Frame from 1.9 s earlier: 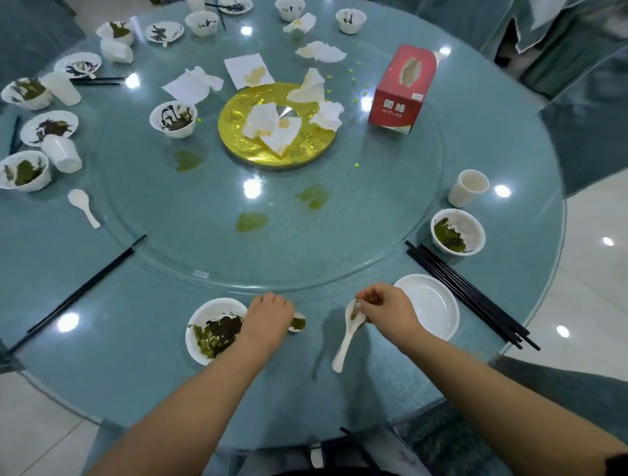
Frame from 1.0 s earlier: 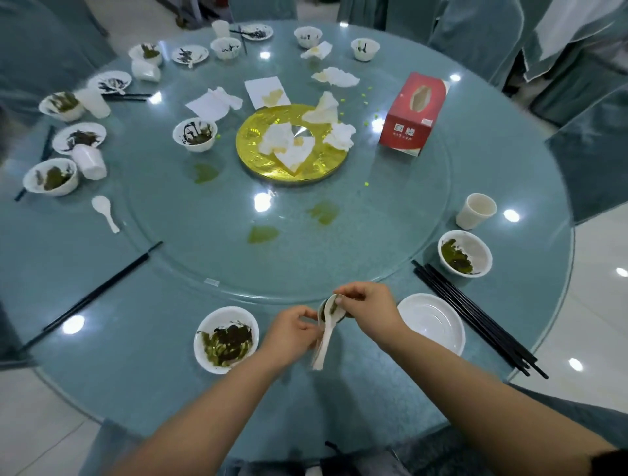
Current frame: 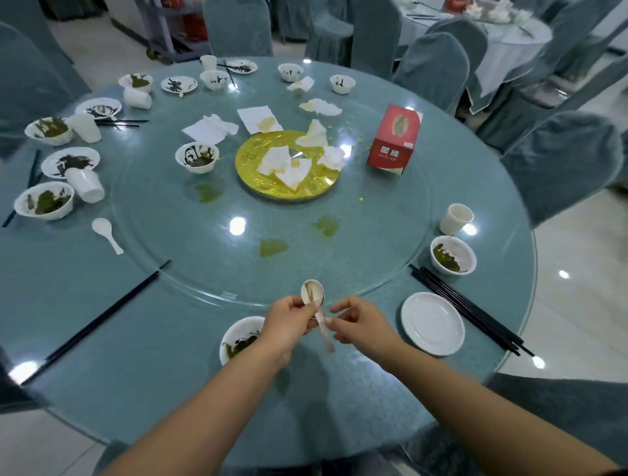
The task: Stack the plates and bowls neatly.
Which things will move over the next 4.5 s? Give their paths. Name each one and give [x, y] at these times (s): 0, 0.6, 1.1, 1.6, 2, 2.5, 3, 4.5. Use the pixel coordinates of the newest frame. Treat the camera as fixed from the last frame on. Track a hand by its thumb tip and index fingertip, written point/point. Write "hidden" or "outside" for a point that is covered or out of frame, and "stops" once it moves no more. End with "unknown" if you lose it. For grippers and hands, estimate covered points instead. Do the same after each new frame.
white ceramic spoon: [318, 309] [365, 303] [381, 334] stops
white bowl with leftover greens: [242, 342] [242, 342] [242, 342] [242, 342] [260, 344] [255, 348] [326, 312] [455, 253]
left hand: [318, 301]/[316, 307] [360, 297]/[359, 297] [373, 336]/[361, 317] [341, 337]/[330, 310] [284, 359]/[241, 312] [250, 368]/[242, 351] [303, 322]/[304, 316] [451, 256]/[449, 255]
right hand: [324, 320]/[331, 315] [382, 317]/[381, 322] [399, 343]/[398, 348] [396, 343]/[394, 335] [364, 339]/[365, 323] [278, 359]/[279, 337] [352, 315]/[350, 292] [470, 259]/[464, 238]

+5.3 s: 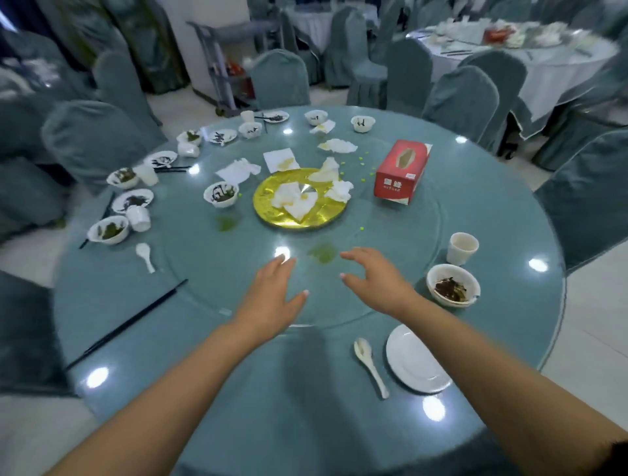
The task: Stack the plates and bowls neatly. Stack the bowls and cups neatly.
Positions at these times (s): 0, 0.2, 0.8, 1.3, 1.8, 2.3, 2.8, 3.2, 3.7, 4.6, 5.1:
left hand: [306, 289]/[291, 254] [219, 321]/[206, 278] outside unknown
right hand: [341, 276]/[340, 254] [256, 304]/[256, 275] outside unknown

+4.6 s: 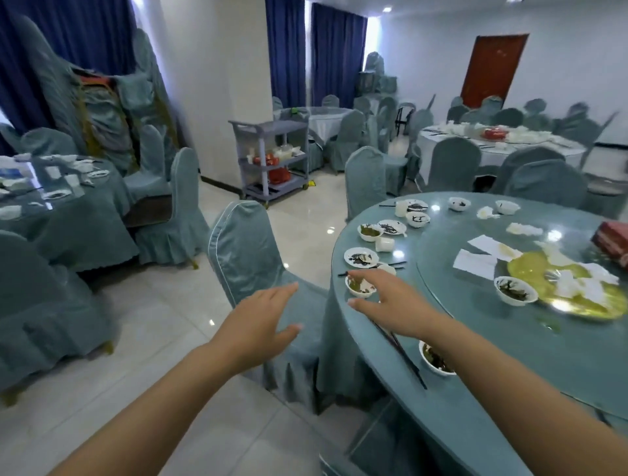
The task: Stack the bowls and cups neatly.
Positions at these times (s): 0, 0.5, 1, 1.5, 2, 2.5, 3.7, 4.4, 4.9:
white bowl with green sauce: [360, 286] [360, 286] [360, 286] [360, 286] [362, 285] [359, 278] [369, 235] [382, 230] [410, 247]
left hand: [305, 321]/[300, 276] [302, 246]/[307, 221] [316, 240]/[324, 226] [328, 243]/[339, 236] [348, 267]/[351, 264] [351, 265]/[357, 262] [361, 224]/[363, 224] [371, 216]/[376, 215] [397, 229]/[402, 226]
right hand: [348, 297]/[347, 267] [343, 244]/[350, 228] [350, 240]/[361, 231] [353, 260]/[368, 259] [364, 274]/[374, 272] [364, 265]/[372, 264] [371, 224]/[379, 223] [391, 224]/[390, 215] [418, 246]/[422, 235]

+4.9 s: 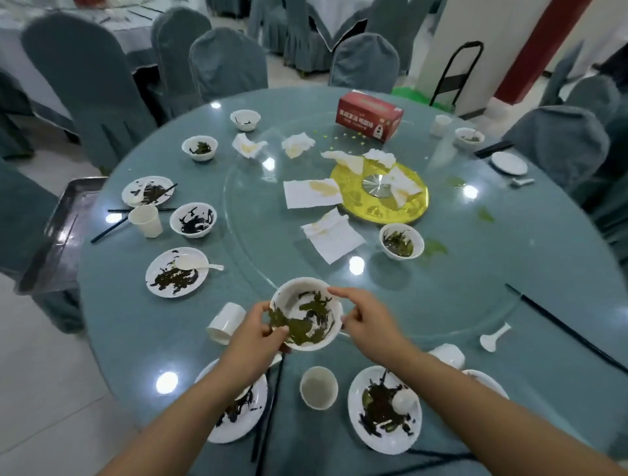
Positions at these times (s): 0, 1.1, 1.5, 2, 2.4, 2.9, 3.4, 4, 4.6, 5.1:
white bowl with green sauce: [306, 313] [369, 291] [370, 291] hidden hidden hidden hidden hidden hidden hidden
white bowl with dark sauce streaks: [401, 241] [403, 239] [402, 240] [381, 280] [392, 281] [469, 332] [520, 399] [507, 405] [523, 400] [523, 400]
white ceramic spoon: [405, 399] [405, 399] [405, 399] [405, 399] [405, 399] [405, 399] [405, 399] [405, 399] [412, 391] [418, 384]
left hand: [287, 325]/[284, 307] [360, 288]/[353, 287] [353, 279]/[355, 283] [354, 280]/[360, 286] [364, 286]/[367, 282] [432, 344]/[430, 316] [492, 415]/[487, 368] [468, 411]/[473, 381] [460, 384]/[452, 367] [419, 381]/[405, 360]
right hand: [346, 317]/[328, 292] [413, 254]/[414, 251] [416, 254]/[415, 242] [394, 272]/[385, 268] [401, 274]/[398, 274] [477, 330]/[471, 314] [514, 389]/[512, 384] [510, 407]/[492, 384] [503, 369]/[497, 348] [440, 378]/[427, 343]

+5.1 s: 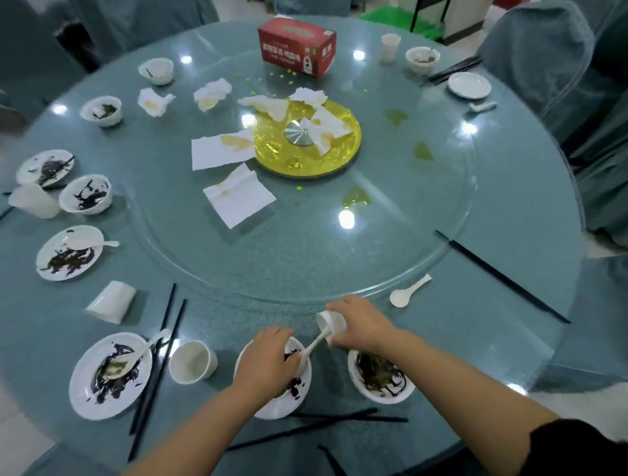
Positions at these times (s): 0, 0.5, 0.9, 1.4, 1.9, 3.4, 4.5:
white cup: [333, 325] [327, 319] [327, 312] [338, 328] stops
white ceramic spoon: [310, 347] [311, 339] [285, 325] [284, 320] [315, 306] [259, 314] hidden
white ceramic spoon: [408, 292] [408, 292] [408, 292] [408, 292] [407, 292] [250, 309] [52, 365]
left hand: [301, 346]/[295, 325] [311, 337]/[302, 350] [291, 327]/[275, 349] [292, 317]/[276, 336] [325, 293]/[320, 289] [240, 330]/[242, 315] [76, 381]/[82, 382]
right hand: [328, 342]/[326, 304] [321, 335]/[324, 309] [315, 327]/[321, 288] [329, 349]/[333, 299] [411, 293]/[403, 280] [268, 305]/[271, 307] [137, 335]/[141, 329]

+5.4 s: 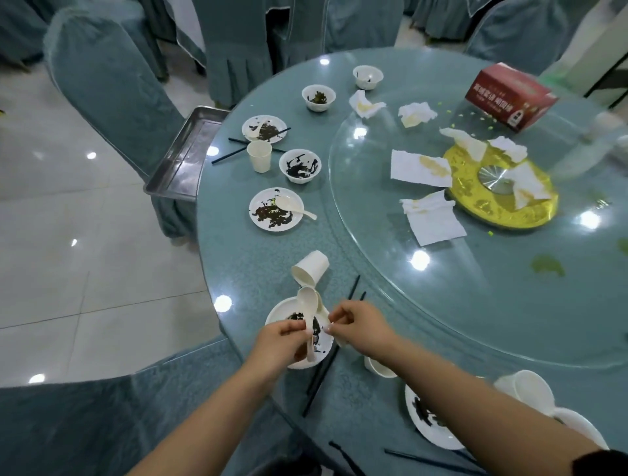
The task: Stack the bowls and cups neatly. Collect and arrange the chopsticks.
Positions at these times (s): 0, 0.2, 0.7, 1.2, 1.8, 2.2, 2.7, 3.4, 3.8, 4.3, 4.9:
white ceramic spoon: [309, 312] [328, 312] [393, 332] [427, 352] [404, 377] [384, 378] [348, 396] [348, 396] hidden hidden hidden
white ceramic spoon: [322, 312] [346, 338] hidden hidden hidden hidden hidden hidden hidden hidden hidden
left hand: [310, 336]/[315, 330] [337, 331]/[345, 331] [411, 354]/[417, 359] [468, 374]/[474, 384] [446, 400]/[447, 402] [430, 404]/[422, 410] [538, 375]/[533, 344] [612, 364]/[604, 337] [598, 377]/[592, 352] outside [619, 465]/outside
right hand: [323, 329]/[328, 324] [341, 341]/[347, 337] [421, 332]/[419, 326] [474, 353]/[484, 361] [500, 410]/[495, 393] [493, 418]/[485, 396] [564, 389]/[553, 378] outside outside outside outside

